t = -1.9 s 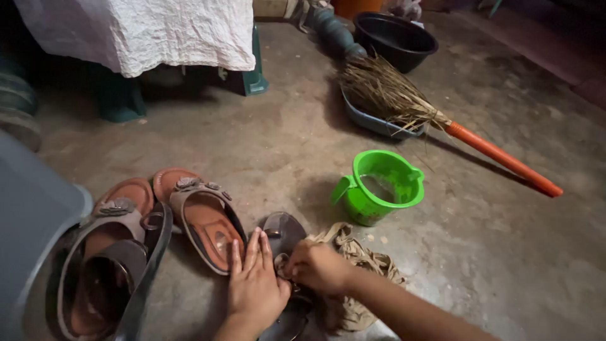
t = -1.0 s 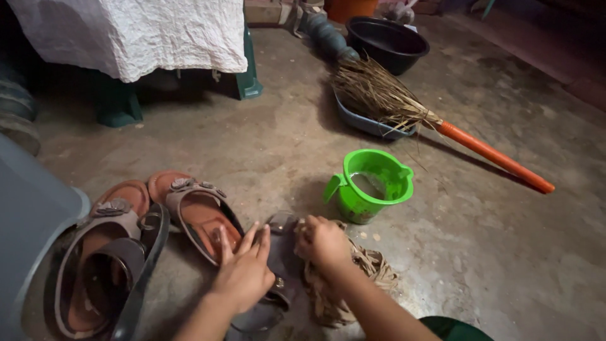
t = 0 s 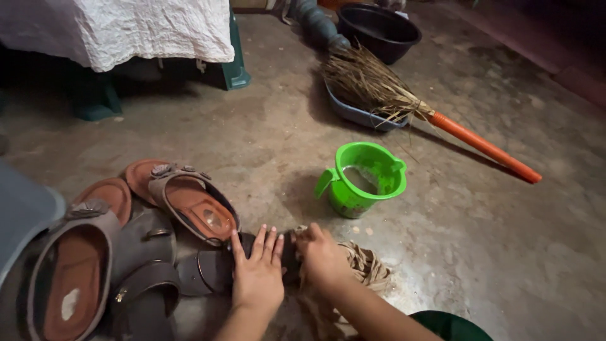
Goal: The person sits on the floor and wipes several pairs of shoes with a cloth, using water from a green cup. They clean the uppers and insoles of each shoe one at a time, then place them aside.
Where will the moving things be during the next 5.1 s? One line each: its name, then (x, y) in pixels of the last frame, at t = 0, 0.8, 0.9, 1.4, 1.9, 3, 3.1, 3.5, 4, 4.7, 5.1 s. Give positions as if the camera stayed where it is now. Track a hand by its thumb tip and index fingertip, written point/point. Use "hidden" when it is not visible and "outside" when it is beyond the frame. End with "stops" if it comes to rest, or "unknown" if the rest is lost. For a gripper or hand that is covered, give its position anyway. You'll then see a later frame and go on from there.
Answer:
beige cloth: (350, 275) (354, 276) (353, 275) (356, 281) (337, 289) (340, 282) (333, 283) (336, 278) (339, 273) (334, 286) (351, 284)
dark toe-ring sandal: (232, 267) (235, 267) (236, 265) (241, 259) (252, 254) (279, 233) (280, 233) (285, 243) (281, 258) (260, 265) (257, 272)
left hand: (283, 269)/(278, 236) (268, 262)/(268, 225) (269, 265)/(270, 227) (282, 267)/(271, 227) (292, 306)/(287, 233) (272, 251)/(264, 220) (272, 251)/(263, 219) (271, 263)/(272, 226) (315, 280)/(293, 209) (288, 293)/(279, 219) (293, 282)/(282, 228)
right hand: (303, 254)/(297, 242) (282, 250)/(281, 225) (280, 249)/(280, 223) (307, 287)/(300, 263) (316, 249)/(310, 242) (298, 245)/(284, 228) (311, 244)/(294, 227) (349, 224)/(351, 212) (328, 234)/(317, 221) (326, 246)/(316, 239) (297, 259)/(289, 248)

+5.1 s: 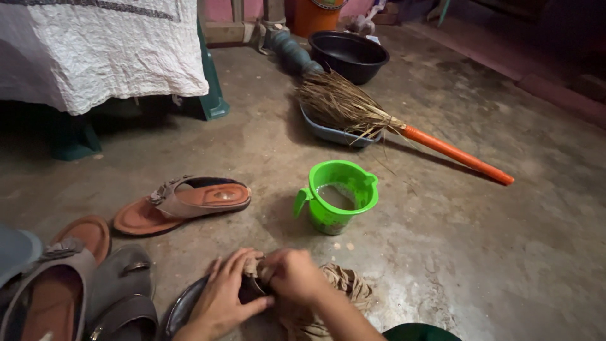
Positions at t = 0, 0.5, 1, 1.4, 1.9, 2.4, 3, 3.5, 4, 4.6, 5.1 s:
beige cloth: (327, 298) (317, 307) (316, 328) (317, 318) (329, 303) (326, 293) (321, 290) (311, 296) (306, 300) (323, 301) (324, 272)
dark toe-ring sandal: (232, 296) (227, 293) (229, 291) (235, 292) (235, 279) (237, 282) (229, 294) (221, 284) (215, 279) (226, 286) (231, 284)
left hand: (269, 302)/(256, 248) (259, 301)/(250, 256) (266, 315)/(265, 252) (268, 302)/(260, 248) (264, 290)/(248, 245) (272, 291)/(251, 246) (237, 277)/(221, 260) (234, 259)/(220, 266) (224, 255)/(217, 272) (225, 265)/(217, 254) outside/(275, 288)
right hand: (273, 278)/(264, 268) (265, 274)/(261, 265) (278, 318)/(259, 307) (291, 303)/(268, 273) (302, 280)/(291, 247) (312, 270)/(290, 250) (317, 253)/(299, 235) (256, 340)/(239, 327) outside/(209, 285) (252, 291)/(254, 285) (341, 220)/(328, 215)

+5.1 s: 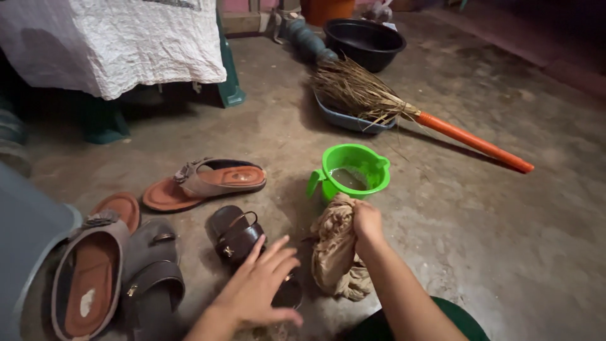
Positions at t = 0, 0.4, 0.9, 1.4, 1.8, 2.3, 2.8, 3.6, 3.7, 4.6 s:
beige cloth: (338, 251) (355, 269) (357, 269) (333, 231) (315, 258) (321, 262) (322, 269) (297, 286) (296, 288) (315, 283)
dark toe-ring sandal: (252, 256) (253, 259) (240, 254) (240, 239) (254, 244) (260, 232) (211, 237) (215, 253) (215, 258) (216, 253)
left hand: (300, 324)/(293, 261) (289, 326)/(292, 261) (285, 289)/(276, 241) (281, 223)/(261, 197) (298, 241)/(290, 213) (246, 205)/(231, 181) (189, 195)/(189, 204) (225, 236)/(221, 214) (214, 236)/(203, 213) (230, 228)/(212, 210)
right hand: (355, 202)/(343, 197) (304, 264)/(294, 256) (302, 258)/(305, 253) (328, 194)/(337, 180) (314, 195)/(298, 196) (301, 199)/(296, 198) (250, 269)/(252, 257) (285, 271)/(293, 257) (283, 262)/(289, 246) (250, 261)/(239, 251)

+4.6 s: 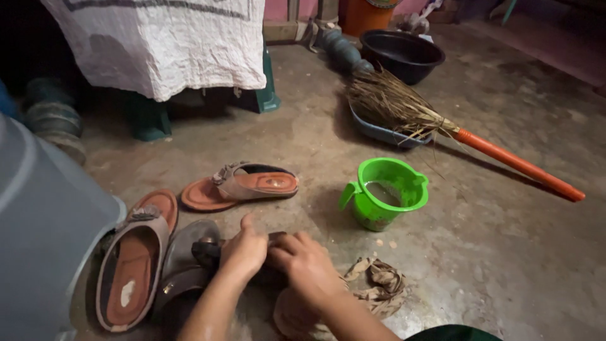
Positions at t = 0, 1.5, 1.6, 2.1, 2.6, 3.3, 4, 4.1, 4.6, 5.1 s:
beige cloth: (348, 298) (344, 279) (338, 277) (364, 286) (357, 271) (318, 265) (324, 267) (328, 274) (334, 290) (335, 288)
dark toe-ring sandal: (248, 256) (270, 230) (282, 226) (273, 233) (241, 206) (290, 220) (303, 184) stops
dark toe-ring sandal: (187, 279) (187, 279) (187, 279) (187, 279) (187, 279) (187, 279) (187, 279) (197, 269) (257, 281) (241, 287)
brown flip-flop with flower strap: (240, 186) (240, 186) (240, 186) (240, 186) (240, 186) (240, 186) (246, 167) stops
left hand: (263, 233)/(246, 213) (276, 234)/(250, 195) (282, 228)/(264, 194) (252, 219)/(262, 211) (218, 196)/(224, 185) (281, 237)/(287, 203) (234, 222)/(246, 200) (201, 235)/(201, 229) (265, 288)/(262, 267) (240, 251)/(235, 246)
right hand: (284, 269)/(273, 257) (379, 207)/(373, 204) (363, 207)/(359, 198) (305, 253)/(299, 234) (302, 279)/(294, 267) (333, 256)/(330, 259) (315, 232)/(311, 225) (310, 238)/(311, 233) (331, 280)/(317, 263) (317, 248)/(312, 232)

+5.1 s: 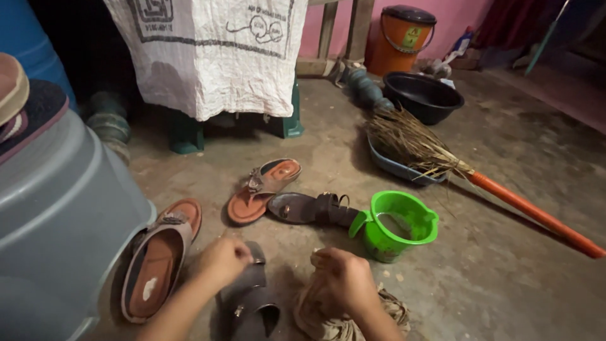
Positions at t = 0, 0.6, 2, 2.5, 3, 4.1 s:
beige cloth: (336, 311) (350, 300) (351, 298) (342, 305) (348, 307) (335, 316)
dark toe-ring sandal: (248, 298) (258, 303) (269, 308) (268, 302) (263, 302) (270, 300)
left hand: (251, 264)/(247, 260) (262, 275)/(256, 242) (272, 275)/(268, 237) (264, 271)/(260, 239) (262, 269)/(257, 241) (261, 265)/(248, 234)
right hand: (323, 269)/(320, 254) (279, 283)/(269, 270) (293, 273)/(282, 261) (299, 273)/(298, 261) (262, 302)/(274, 270) (313, 265)/(316, 257)

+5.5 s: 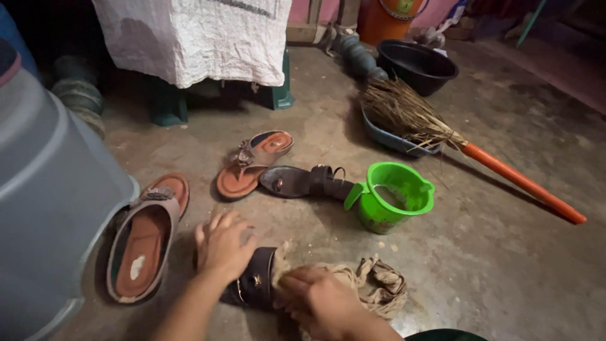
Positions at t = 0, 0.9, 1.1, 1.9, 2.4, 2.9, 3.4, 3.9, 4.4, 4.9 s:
beige cloth: (355, 286) (342, 275) (351, 278) (352, 276) (351, 286) (331, 280) (316, 268) (326, 277) (324, 273) (325, 280)
dark toe-ring sandal: (256, 278) (262, 278) (260, 275) (261, 274) (255, 258) (249, 262) (244, 259) (249, 254) stops
left hand: (253, 239)/(252, 226) (252, 242)/(255, 237) (252, 243)/(256, 238) (248, 236)/(242, 238) (233, 236)/(229, 236) (245, 243)/(253, 245) (226, 235)/(251, 224) (213, 229)/(262, 231) (200, 231)/(247, 227) (203, 230)/(262, 233)
right hand: (290, 314)/(279, 287) (321, 311)/(292, 300) (291, 307)/(283, 296) (324, 325)/(296, 314) (340, 281)/(330, 265) (320, 260)/(307, 213) (262, 277)/(246, 249) (297, 304)/(268, 282) (241, 258)/(235, 228) (292, 304)/(267, 280)

